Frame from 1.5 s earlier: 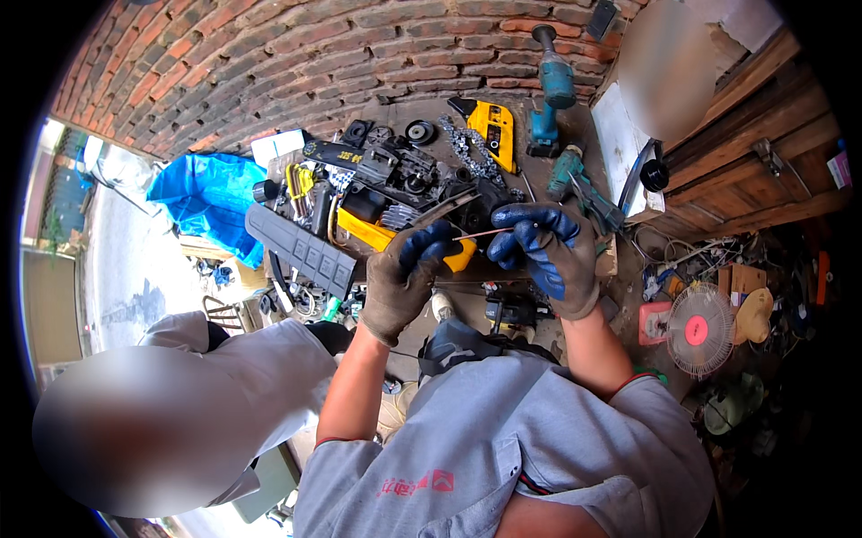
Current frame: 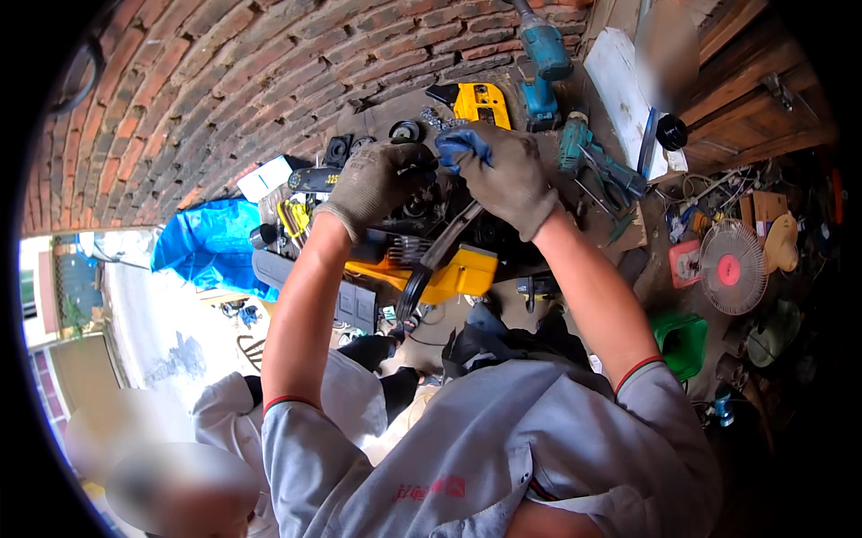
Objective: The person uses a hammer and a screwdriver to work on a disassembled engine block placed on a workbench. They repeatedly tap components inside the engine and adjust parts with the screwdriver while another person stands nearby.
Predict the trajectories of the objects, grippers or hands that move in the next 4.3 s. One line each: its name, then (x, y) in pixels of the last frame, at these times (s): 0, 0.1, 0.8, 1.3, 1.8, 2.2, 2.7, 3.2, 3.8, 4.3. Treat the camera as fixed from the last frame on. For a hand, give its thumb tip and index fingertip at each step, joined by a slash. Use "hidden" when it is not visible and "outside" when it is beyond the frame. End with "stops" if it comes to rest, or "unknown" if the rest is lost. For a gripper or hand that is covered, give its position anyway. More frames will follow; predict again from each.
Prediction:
left hand: (426, 178)/(426, 164) (423, 177)/(428, 164) (410, 194)/(426, 184) (418, 190)/(429, 174) (417, 181)/(430, 167) stops
right hand: (455, 151)/(452, 131) (455, 148)/(451, 132) (442, 172)/(436, 156) (442, 169)/(446, 156) (439, 154)/(445, 159) (448, 156)/(430, 163) (454, 146)/(424, 156) (445, 142)/(431, 163) (444, 157)/(422, 160) (443, 141)/(433, 162)

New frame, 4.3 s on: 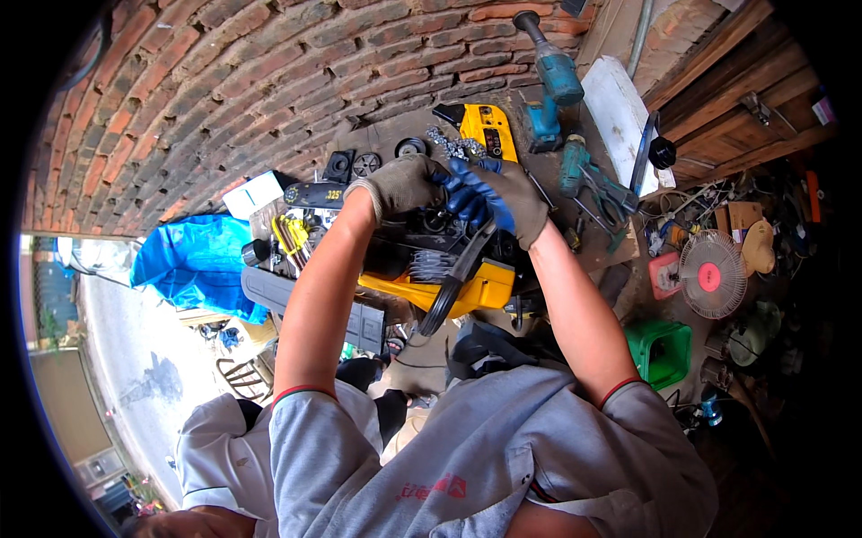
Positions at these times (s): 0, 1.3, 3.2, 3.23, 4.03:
right hand: (463, 159)/(450, 179) (472, 163)/(444, 173) (467, 173)/(442, 173) (464, 176)/(441, 175) (435, 178)/(444, 158)

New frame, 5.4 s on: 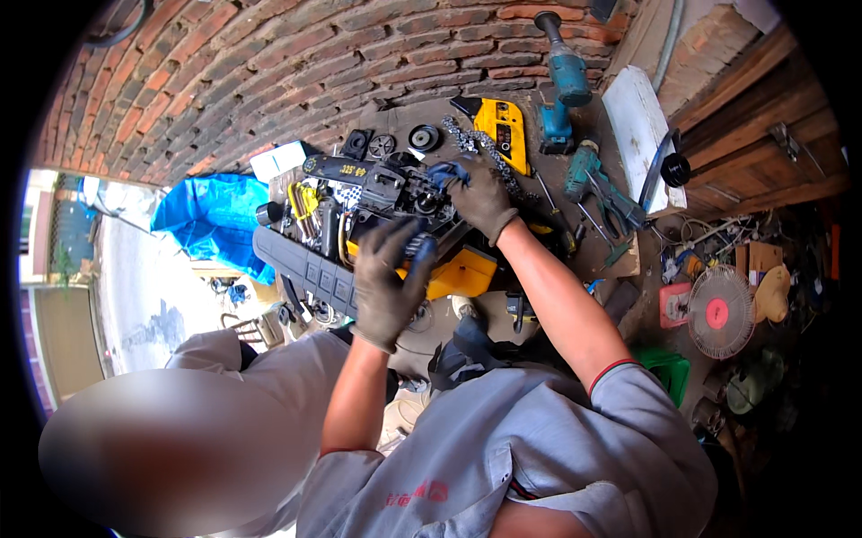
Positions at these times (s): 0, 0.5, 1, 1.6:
left hand: (426, 250)/(415, 222) (449, 269)/(431, 247) stops
right hand: (444, 178)/(444, 161) (470, 177)/(450, 163) (466, 174)/(447, 166) (457, 176)/(459, 173)

